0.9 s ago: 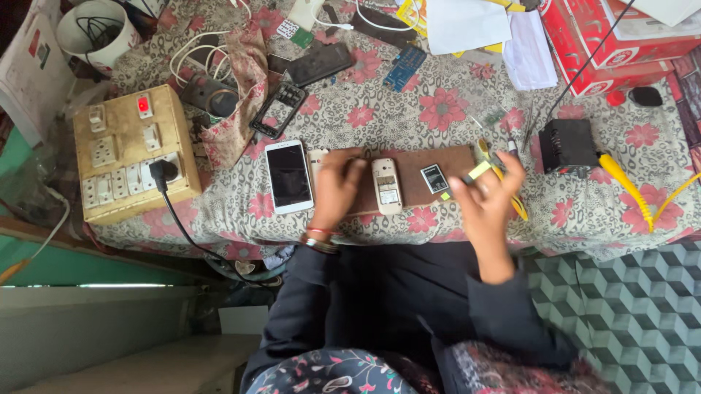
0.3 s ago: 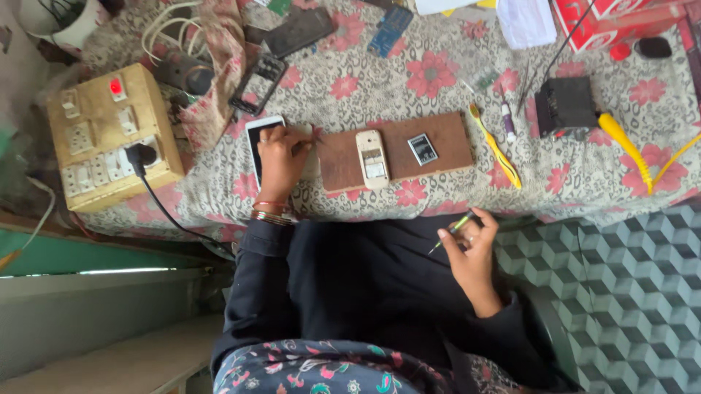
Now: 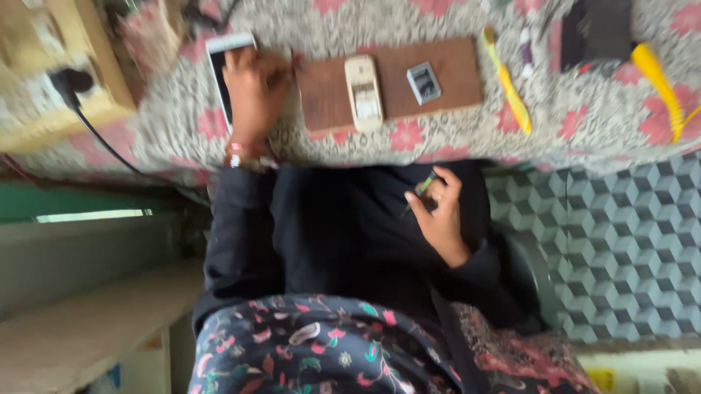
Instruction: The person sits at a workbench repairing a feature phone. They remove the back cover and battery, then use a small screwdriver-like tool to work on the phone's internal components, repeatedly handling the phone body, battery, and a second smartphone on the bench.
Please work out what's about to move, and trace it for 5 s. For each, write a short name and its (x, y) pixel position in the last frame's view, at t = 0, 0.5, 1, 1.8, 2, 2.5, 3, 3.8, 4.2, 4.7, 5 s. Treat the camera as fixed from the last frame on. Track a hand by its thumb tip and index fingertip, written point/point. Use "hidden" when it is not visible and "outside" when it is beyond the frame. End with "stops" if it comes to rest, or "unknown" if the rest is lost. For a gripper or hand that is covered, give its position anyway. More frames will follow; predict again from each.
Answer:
small green and black screwdriver: (422, 189) (411, 184) (411, 178) (406, 169) (406, 167) (406, 166) (406, 165) (389, 141) (389, 135) (390, 128) (390, 127)
cream feature phone body: (364, 93) (364, 93) (364, 93) (364, 93) (364, 93) (364, 93) (364, 93) (354, 84) (365, 99) (368, 112) (367, 108)
left hand: (290, 74)/(288, 64) (290, 75)/(287, 64) (287, 72)/(283, 64) (340, 67)/(340, 55) (340, 69)/(340, 51) (335, 71)/(338, 52) (350, 80)/(334, 41) (356, 99)/(330, 28) (359, 109)/(353, 51) (324, 88)/(323, 67) (318, 84)/(318, 72)
right hand: (409, 196)/(437, 169) (399, 191)/(423, 162) (398, 186)/(423, 156) (394, 178)/(416, 149) (393, 177)/(416, 149) (393, 178)/(415, 148) (393, 176)/(415, 147) (369, 137)/(385, 106) (367, 127)/(372, 108) (371, 122)/(371, 114) (370, 121)/(371, 114)

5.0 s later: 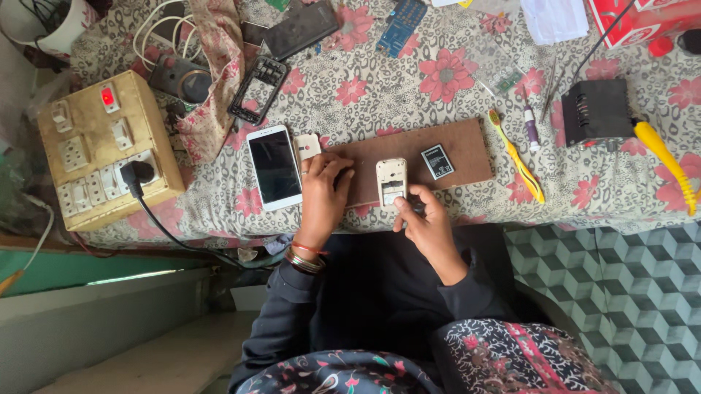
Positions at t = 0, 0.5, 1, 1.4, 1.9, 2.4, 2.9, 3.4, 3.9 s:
cream feature phone body: (392, 184) (389, 176) (389, 174) stops
left hand: (349, 173)/(349, 163) (358, 166)/(358, 161) (358, 164)/(359, 164) (363, 168)/(361, 162) (366, 164)/(361, 159) (368, 162)/(364, 155) (370, 160)/(363, 156) stops
right hand: (397, 201)/(397, 194) (398, 190)/(396, 187) (402, 189)/(397, 180) (406, 189)/(399, 179) (408, 192)/(405, 175) (408, 194)/(405, 176) stops

